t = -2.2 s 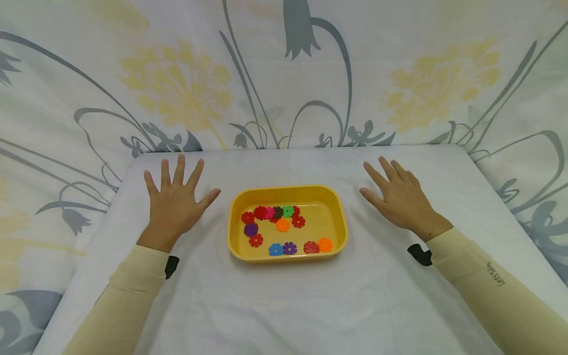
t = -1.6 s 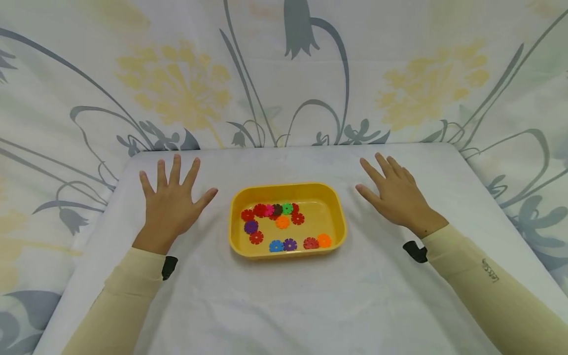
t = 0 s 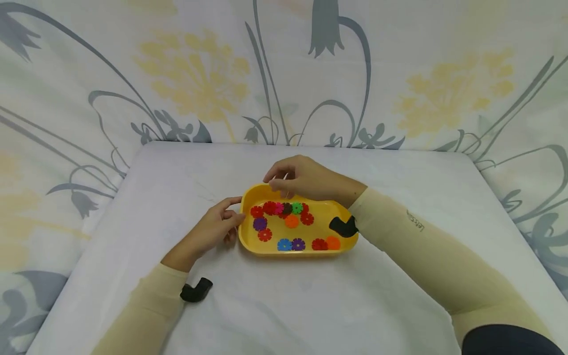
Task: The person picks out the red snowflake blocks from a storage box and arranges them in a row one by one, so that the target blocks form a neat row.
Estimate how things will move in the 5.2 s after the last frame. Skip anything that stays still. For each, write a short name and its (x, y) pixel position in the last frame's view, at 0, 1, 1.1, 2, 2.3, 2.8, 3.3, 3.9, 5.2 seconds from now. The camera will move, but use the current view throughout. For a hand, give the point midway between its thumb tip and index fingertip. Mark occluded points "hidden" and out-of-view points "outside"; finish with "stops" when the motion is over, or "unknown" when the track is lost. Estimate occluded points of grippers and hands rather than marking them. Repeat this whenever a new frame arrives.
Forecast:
red snowflake block: (264, 235) (264, 235) (264, 235) (258, 230) (258, 232) (282, 201) (355, 181) (365, 198) (364, 201)
purple snowflake block: (259, 224) (258, 223) (259, 223) (253, 211) stops
right hand: (272, 187) (263, 234) (263, 233) (260, 230) (260, 231) (284, 205) (355, 179) (365, 195) (314, 242)

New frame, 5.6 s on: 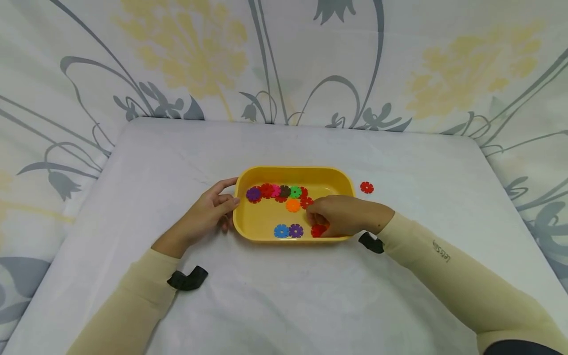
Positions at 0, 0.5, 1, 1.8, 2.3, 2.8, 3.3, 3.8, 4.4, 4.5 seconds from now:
red snowflake block: (319, 230) (315, 229) (325, 204) (387, 176) (382, 188) stops
red snowflake block: (317, 231) (317, 231) (317, 231) (317, 231) (317, 231) (317, 231) (317, 231) (301, 230) stops
yellow plastic storage box: (295, 204) (295, 204) (295, 204) (295, 204) (295, 204) (295, 204) (294, 204) (283, 205) stops
left hand: (244, 190) (244, 191) (244, 191) (244, 191) (243, 190) (244, 190) (243, 190) (234, 187) stops
right hand: (319, 233) (315, 228) (332, 205) (393, 173) (385, 186) (387, 181) (322, 207) (300, 232) stops

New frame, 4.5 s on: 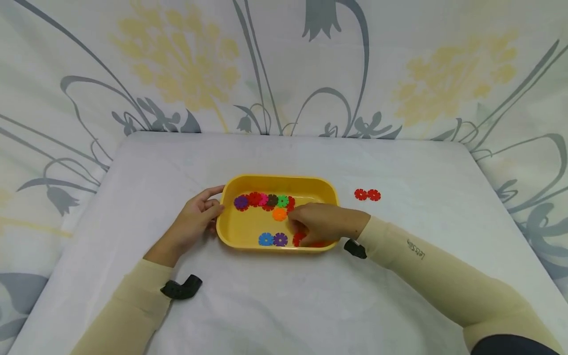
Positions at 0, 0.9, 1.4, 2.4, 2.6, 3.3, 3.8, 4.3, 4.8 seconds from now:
red snowflake block: (298, 238) (383, 175) (391, 194) stops
red snowflake block: (255, 198) (255, 198) (255, 198) (255, 198) (255, 198) (255, 198) (251, 196) (255, 197) (326, 174)
right hand: (300, 239) (386, 175) (394, 191) (381, 181) (349, 183) (249, 201) (252, 200) (259, 202) (334, 175)

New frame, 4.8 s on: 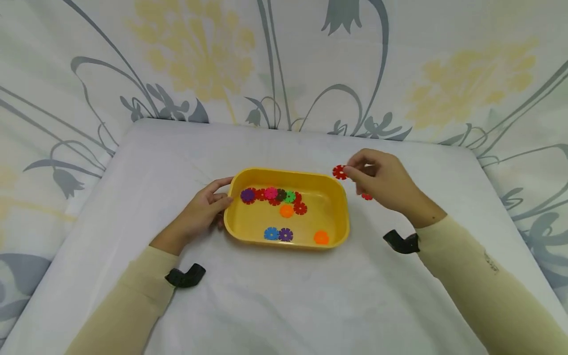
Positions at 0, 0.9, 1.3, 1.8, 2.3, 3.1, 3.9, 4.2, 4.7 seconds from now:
red snowflake block: (340, 172) (412, 199) stops
red snowflake block: (260, 194) (260, 194) (260, 194) (260, 194) (260, 194) (257, 195) (274, 158) (325, 135) (358, 176)
right hand: (346, 173) (414, 199) (413, 199) (344, 167) (262, 194) (253, 198) (278, 160) (329, 139) (359, 174)

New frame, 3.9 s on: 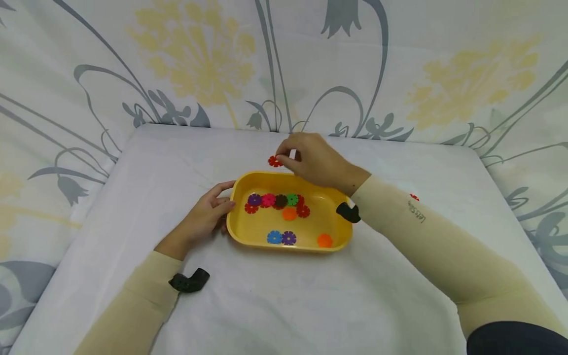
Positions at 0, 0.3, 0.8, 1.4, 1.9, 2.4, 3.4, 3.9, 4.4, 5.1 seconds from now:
red snowflake block: (276, 161) (327, 137) (360, 177) (356, 192) stops
red snowflake block: (251, 208) (251, 208) (251, 208) (251, 208) (251, 208) (251, 208) (251, 211) (254, 220) (259, 181) (430, 167)
right hand: (280, 163) (330, 141) (361, 175) (357, 189) (349, 173) (276, 182) (253, 211) (258, 220) (266, 185) (428, 166)

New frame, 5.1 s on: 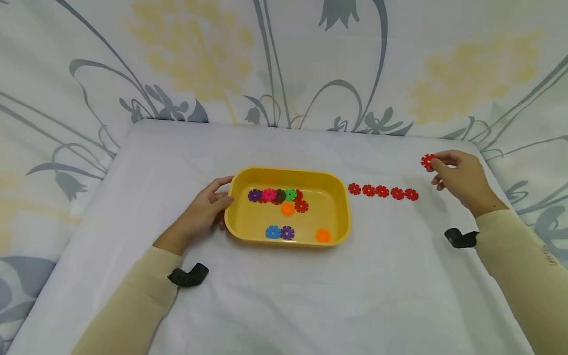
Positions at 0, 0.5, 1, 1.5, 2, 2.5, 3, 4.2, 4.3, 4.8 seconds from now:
red snowflake block: (429, 162) (428, 195) stops
red snowflake block: (264, 198) (264, 198) (264, 198) (264, 198) (264, 198) (264, 195) (267, 207) (441, 173) (449, 180) (441, 195)
right hand: (427, 161) (427, 193) (424, 190) (338, 163) (265, 193) (261, 199) (268, 206) (442, 172) (448, 178) (444, 193)

